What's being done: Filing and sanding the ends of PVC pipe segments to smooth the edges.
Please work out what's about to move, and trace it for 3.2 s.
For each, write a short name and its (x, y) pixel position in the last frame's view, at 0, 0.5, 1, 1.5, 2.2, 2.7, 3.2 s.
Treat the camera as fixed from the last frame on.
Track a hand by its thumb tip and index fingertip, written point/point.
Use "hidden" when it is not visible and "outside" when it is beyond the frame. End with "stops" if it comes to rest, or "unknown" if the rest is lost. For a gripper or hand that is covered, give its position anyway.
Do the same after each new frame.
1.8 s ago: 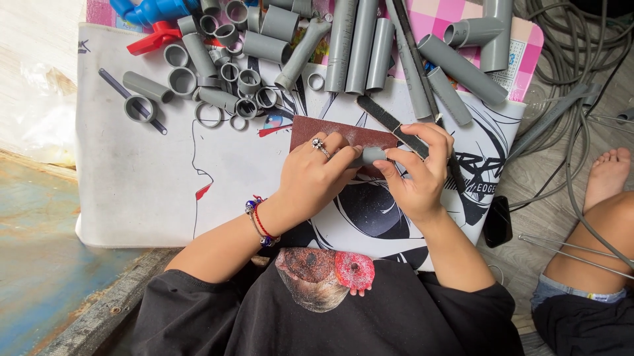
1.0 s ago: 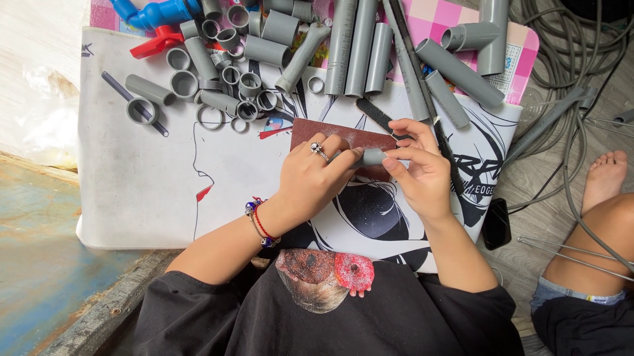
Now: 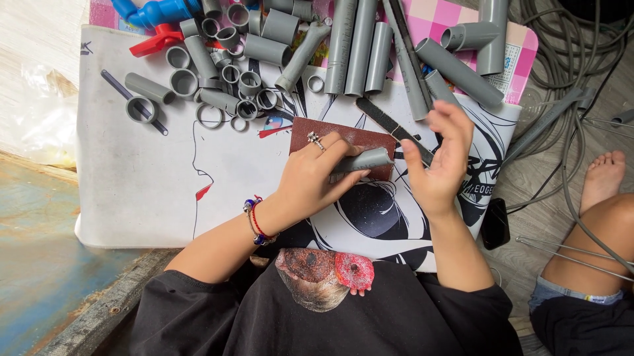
short grey PVC pipe segment: (355, 163) (364, 185) (366, 181) (355, 159) (343, 166) (331, 174) (344, 173)
left hand: (362, 169)/(354, 155) (372, 197)/(375, 176) (372, 192)/(375, 170) (363, 169)/(366, 146) (357, 160)/(352, 107) (358, 160)/(358, 131) (335, 138)/(347, 104)
right hand: (401, 137)/(426, 123) (398, 194)/(388, 185) (406, 150)/(393, 167) (404, 139)/(420, 119) (395, 172)/(399, 125) (355, 188)/(362, 150) (357, 203)/(356, 158)

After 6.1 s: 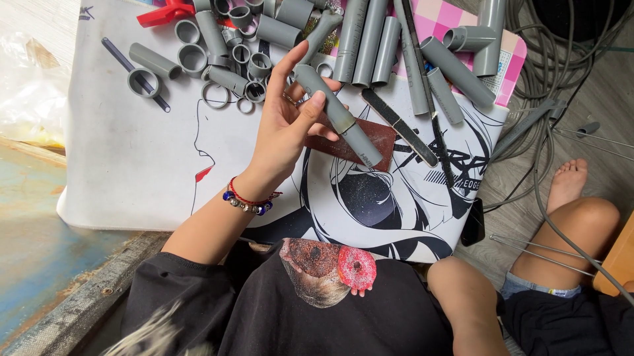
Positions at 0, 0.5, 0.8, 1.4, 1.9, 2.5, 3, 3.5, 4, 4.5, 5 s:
short grey PVC pipe segment: (338, 116) (373, 160) (397, 169) (381, 165) (380, 178) (378, 175) (375, 144) (410, 164) (404, 164) (404, 156) (402, 174)
left hand: (322, 99)/(300, 45) (360, 137)/(369, 105) (362, 150)/(364, 106) (349, 158)/(357, 116) (347, 159)/(355, 111) (349, 159)/(362, 106) stops
right hand: outside (371, 184)/(403, 155) (392, 179)/(396, 153) (379, 175)/(378, 147) (378, 190)/(378, 163) (377, 190)/(378, 161) (373, 156)/(374, 127) (408, 175)/(409, 154) (406, 176)/(397, 156) (405, 169)/(396, 146) (405, 186)/(394, 161)

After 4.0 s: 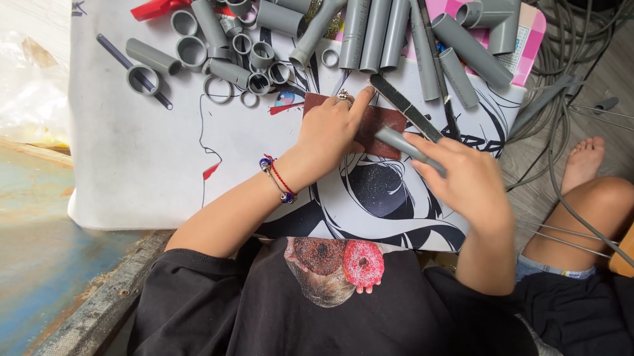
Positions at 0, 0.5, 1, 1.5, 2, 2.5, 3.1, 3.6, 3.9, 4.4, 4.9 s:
short grey PVC pipe segment: (414, 152) (414, 144) (412, 162) (402, 154) (464, 100) (395, 121) (399, 115) (414, 116) (403, 118) (394, 110) (423, 91)
left hand: (358, 151)/(367, 91) (358, 149)/(368, 89) (356, 150)/(366, 91) (356, 151)/(366, 90) (370, 149)/(374, 87) (396, 106)/(390, 62) (378, 91)/(375, 88) (320, 36)/(349, 66) (341, 62)/outside (365, 114)/(360, 17) (319, 105)/(330, 3)
right hand: (416, 164)/(406, 144) (415, 157)/(405, 133) (415, 175)/(403, 149) (404, 169)/(398, 137) (461, 119)/(469, 75) (405, 129)/(378, 119) (395, 125)/(388, 101) (419, 121)/(394, 107) (410, 126)/(383, 108) (389, 125)/(394, 97) (415, 103)/(437, 72)

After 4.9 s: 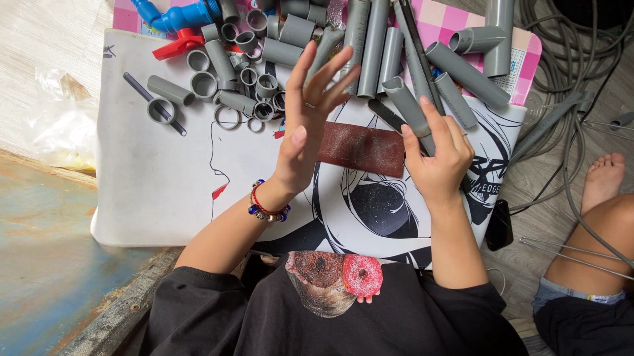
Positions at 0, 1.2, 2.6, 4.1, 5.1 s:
short grey PVC pipe segment: (412, 116) (384, 181) (392, 141) (387, 141) (391, 136)
left hand: (306, 134)/(315, 49) (368, 163)/(385, 165) (349, 146)/(381, 102) (352, 172)/(369, 106) (351, 173)/(369, 98)
right hand: (407, 126)/(423, 99) (401, 175)/(376, 172) (397, 149)/(395, 126) (390, 149)/(391, 126) (395, 146)/(394, 125)

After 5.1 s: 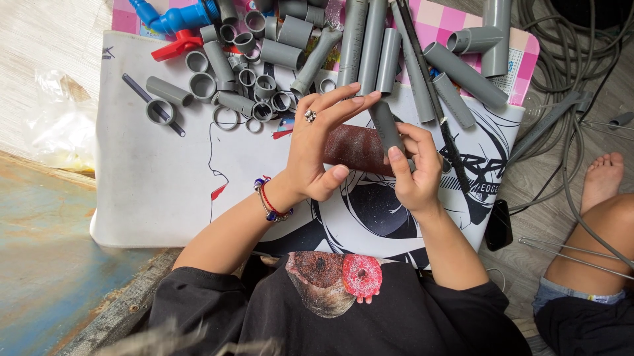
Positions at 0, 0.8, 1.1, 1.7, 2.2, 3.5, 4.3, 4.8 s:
left hand: (347, 173)/(365, 98) (353, 196)/(363, 104) (352, 198)/(364, 105) (355, 199)/(362, 111) (355, 198)/(364, 110) (354, 174)/(371, 102) (357, 174)/(373, 103) (360, 145)/(379, 92)

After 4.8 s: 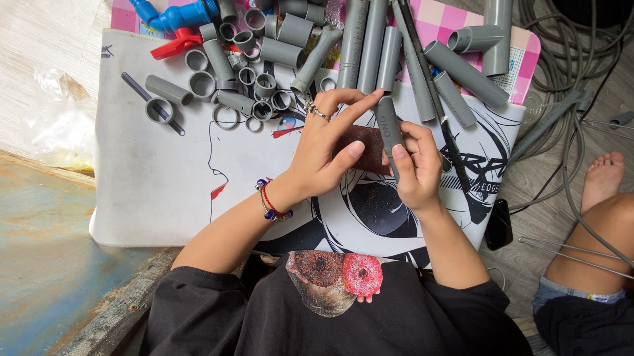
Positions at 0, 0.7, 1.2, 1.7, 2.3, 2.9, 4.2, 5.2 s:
short grey PVC pipe segment: (392, 138) (377, 146) (381, 147) (379, 147) (378, 148) (384, 143) (384, 144) (413, 135)
left hand: (361, 144)/(380, 91) (362, 117)/(385, 114) (357, 119)/(384, 113) (355, 112)/(383, 113) (352, 108)/(377, 125) (357, 116)/(387, 113) (361, 125)/(385, 118) (344, 166)/(346, 128)
right hand: (400, 143)/(394, 125) (382, 154)/(379, 137) (384, 157)/(383, 131) (385, 158)/(381, 135) (382, 156)/(376, 132) (393, 151)/(385, 134) (390, 152)/(384, 133) (390, 141)/(391, 128)

